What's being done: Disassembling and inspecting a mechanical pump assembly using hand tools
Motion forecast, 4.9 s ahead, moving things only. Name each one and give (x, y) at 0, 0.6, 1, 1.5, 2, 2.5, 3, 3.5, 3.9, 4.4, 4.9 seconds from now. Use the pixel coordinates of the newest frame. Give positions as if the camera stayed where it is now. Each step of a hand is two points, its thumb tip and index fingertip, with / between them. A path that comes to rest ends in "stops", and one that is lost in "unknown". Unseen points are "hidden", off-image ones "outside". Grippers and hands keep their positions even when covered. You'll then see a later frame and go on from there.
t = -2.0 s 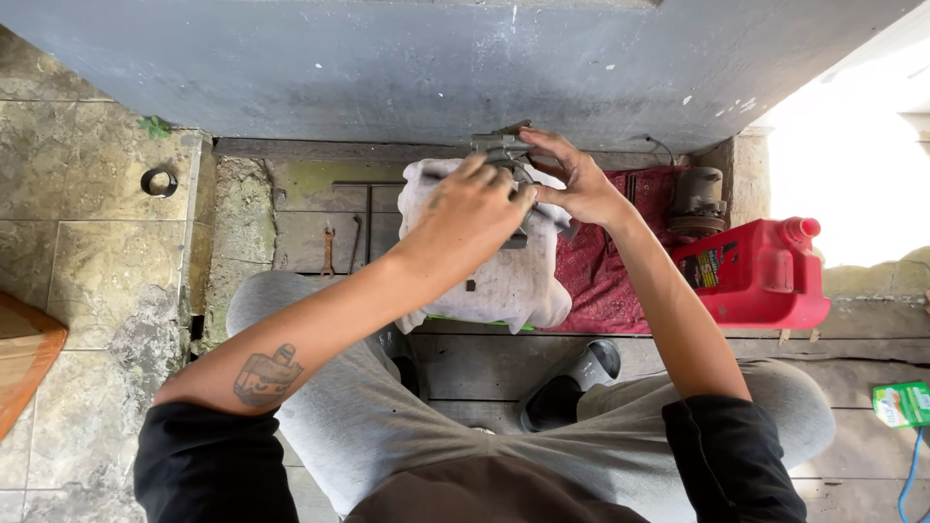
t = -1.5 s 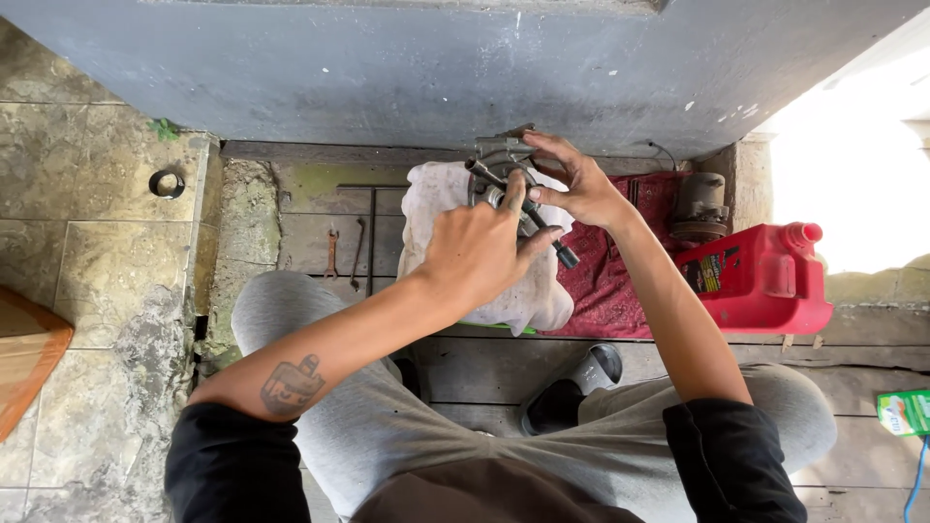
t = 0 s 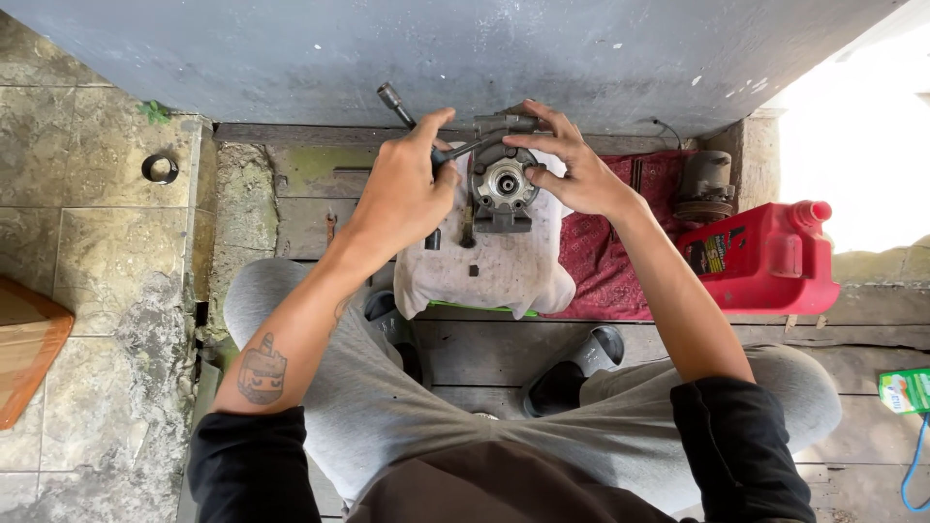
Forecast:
black Y-shaped socket wrench: (434, 154) (425, 171) (417, 161) (408, 171) (425, 186) (451, 183) (441, 204) (442, 204) (441, 199) (430, 205) (430, 205)
left hand: (445, 168)/(451, 112) (439, 179)/(439, 129) (431, 166)/(426, 121) (409, 182)/(410, 131) (435, 201)/(431, 166) (455, 191)/(447, 168) (446, 214)/(437, 208) (452, 211)/(433, 198) (444, 209)/(421, 183) stops
right hand: (526, 174)/(507, 141) (514, 153)/(511, 151) (534, 149)/(526, 147) (580, 139)/(576, 129) (619, 217)/(623, 211) (626, 232)/(633, 226) (615, 239)/(631, 231) (625, 223)/(634, 217) (623, 217)/(633, 198) (618, 212)/(627, 205) (633, 208)/(642, 206)

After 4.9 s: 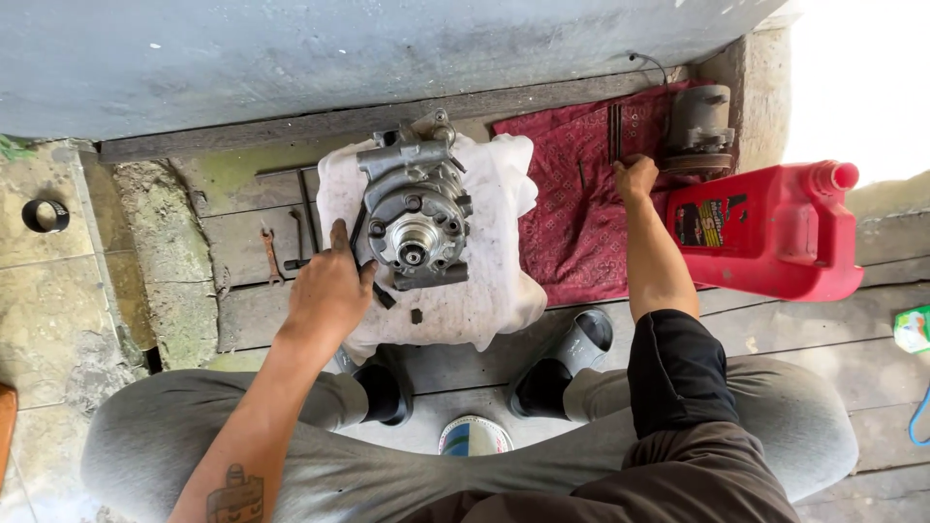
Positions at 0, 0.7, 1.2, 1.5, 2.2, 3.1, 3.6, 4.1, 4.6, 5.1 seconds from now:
black Y-shaped socket wrench: (353, 261) (355, 302) stops
long dark bolt: (619, 134) (618, 129) (573, 75) (393, 315) (413, 327) (325, 361) (341, 384) (313, 368) (391, 290) (336, 324)
left hand: (372, 265)/(337, 227) (355, 264)/(321, 226) (348, 294)/(279, 218) (347, 327)/(328, 284) (354, 309)/(369, 345) (341, 321)/(335, 307) (344, 348)/(350, 341) (301, 336)/(282, 321) (323, 283)/(335, 257) (325, 305)/(276, 254)
right hand: (616, 164)/(626, 160) (625, 155)/(630, 152) (595, 129)/(591, 119) (510, 266)/(482, 257) (485, 283)/(493, 267) (490, 245)/(481, 236) (464, 270)/(444, 222) (459, 265)/(448, 224) (482, 264)/(476, 246) (416, 336)/(424, 314)

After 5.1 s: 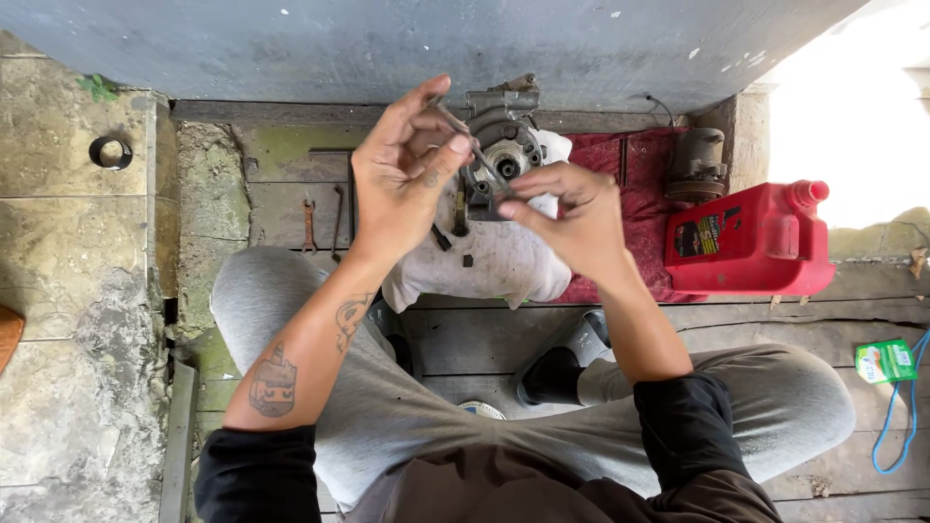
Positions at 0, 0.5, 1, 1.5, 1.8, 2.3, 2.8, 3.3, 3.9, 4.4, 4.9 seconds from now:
long dark bolt: (474, 148) (508, 172) (514, 145) (480, 146) (485, 161) (499, 165) (495, 144) (486, 119) (446, 117) (406, 134) (398, 137)
left hand: (464, 137)/(447, 83) (504, 180)/(511, 151) (479, 164)/(480, 137) (474, 156)/(475, 132) (488, 165)/(487, 139) (498, 172)/(509, 147) (474, 151)/(457, 124) (443, 132)/(427, 102) (398, 132)/(384, 98) (358, 142)/(343, 115) (352, 140)/(337, 118)
right hand: (501, 207)/(513, 186) (539, 170)/(554, 124) (588, 149)/(594, 129) (529, 203)/(531, 183) (522, 213)/(506, 210) (566, 178)/(570, 140) (572, 163)/(576, 149) (674, 105)/(679, 88) (639, 185)/(637, 173) (634, 184)/(633, 175) (631, 185)/(633, 180)

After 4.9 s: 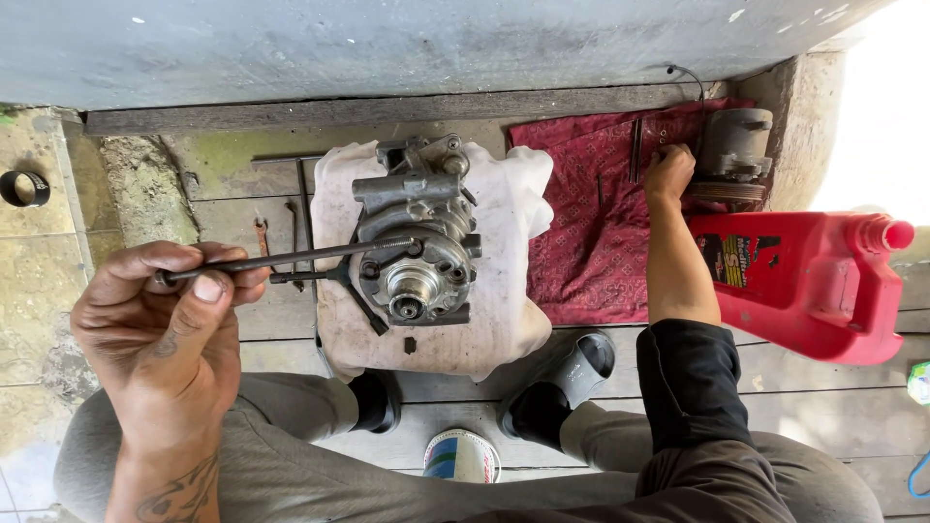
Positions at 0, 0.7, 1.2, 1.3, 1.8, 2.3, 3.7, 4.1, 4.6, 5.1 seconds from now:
long dark bolt: (291, 257) (301, 267) (288, 286) (361, 305) (391, 254) (406, 268) (467, 321) (488, 318) (491, 340) (505, 335)
small metal washer: hidden hidden (651, 84) (615, 141) (529, 228) (529, 255) hidden hidden hidden hidden
left hand: (215, 288)/(190, 258) (211, 309)/(182, 271) (250, 318)/(153, 253) (271, 336)/(174, 256) (322, 334)/(235, 292) (328, 323)/(264, 276) (458, 347)/(424, 360) (482, 330)/(489, 356) (480, 384)/(494, 391) (382, 328)/(376, 312)
right hand: (659, 158)/(661, 152) (676, 128)/(676, 120) (651, 93)/(659, 50) (621, 157)/(625, 126) (539, 249)/(529, 210) (536, 269)/(525, 242) (489, 324)/(493, 303) (497, 319)/(499, 304) (501, 337)/(504, 318) (528, 350)/(517, 347)

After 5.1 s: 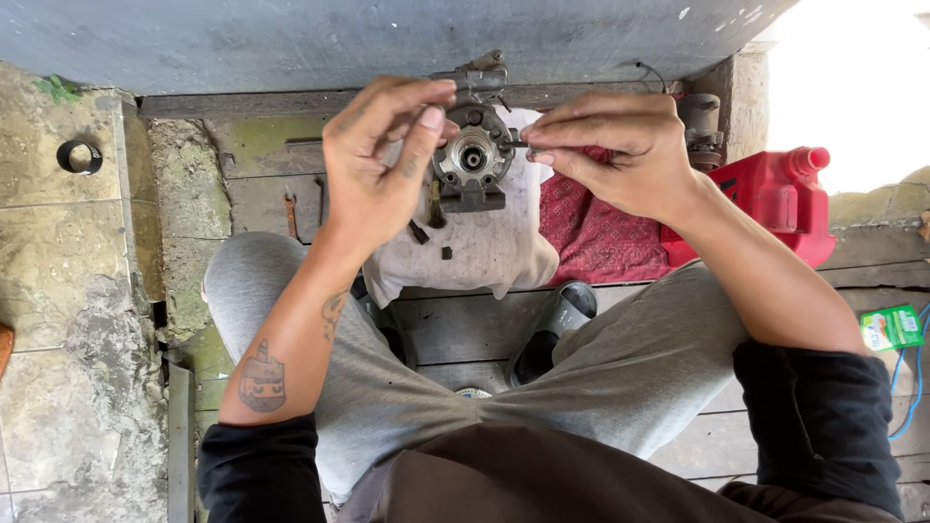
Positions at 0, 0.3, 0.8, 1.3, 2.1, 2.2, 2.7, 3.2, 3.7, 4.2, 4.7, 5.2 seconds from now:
black Y-shaped socket wrench: (405, 215) (405, 215) (405, 215) (405, 215) (405, 215) (405, 215) (397, 184) (398, 185) (365, 162) (441, 153) (528, 169) (543, 172)
long dark bolt: (523, 144) (529, 151) (514, 152) (509, 160) (505, 148) (503, 146) (507, 148) (509, 137) (511, 131) (511, 131) hidden hidden
left hand: (444, 116)/(445, 89) (406, 109)/(407, 81) (420, 114)/(420, 85) (424, 122)/(421, 90) (400, 149)/(410, 107) (383, 162)/(402, 124) (370, 185)/(391, 152) (377, 192)/(400, 175) (345, 176)/(363, 163) (399, 119)/(407, 90) (462, 137)/(464, 123) (497, 162)/(499, 148)
right hand: (539, 158)/(534, 140) (558, 171)/(555, 156) (535, 177)/(529, 170) (523, 178)/(519, 164) (512, 162)/(508, 147) (510, 157)/(506, 143) (515, 157)/(509, 143) (523, 142)/(509, 132) (536, 135)/(521, 121) (534, 118)/(526, 104) (512, 151)/(494, 122) (517, 153)/(498, 144)

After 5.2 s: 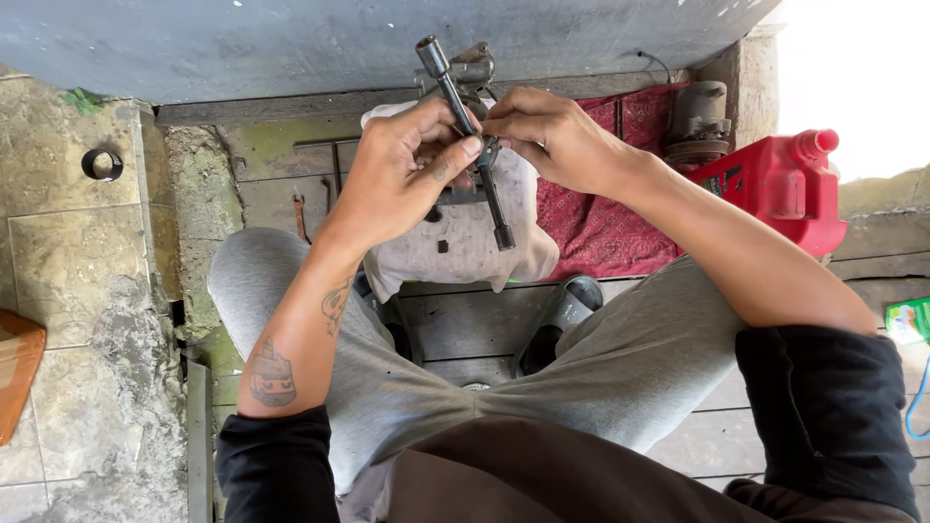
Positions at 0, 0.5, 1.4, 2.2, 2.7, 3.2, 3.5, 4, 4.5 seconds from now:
black Y-shaped socket wrench: (477, 145) (489, 151) (500, 149) (485, 162) (489, 161) (495, 162) (490, 165) (492, 162) (504, 162)
left hand: (478, 151)/(479, 138) (494, 159)/(491, 147) (504, 165)/(519, 139) (468, 165)/(447, 102) (496, 156)/(489, 95) (498, 210)/(484, 107) (479, 217)/(503, 148) (460, 173)/(444, 111) (491, 149)/(475, 77)
right hand: (506, 144)/(486, 136) (503, 150)/(488, 137) (511, 154)/(496, 141) (498, 157)/(492, 134) (518, 130)/(490, 53) (524, 129)/(491, 60) (515, 139)/(492, 62) (522, 154)/(501, 85) (525, 162)/(503, 91)

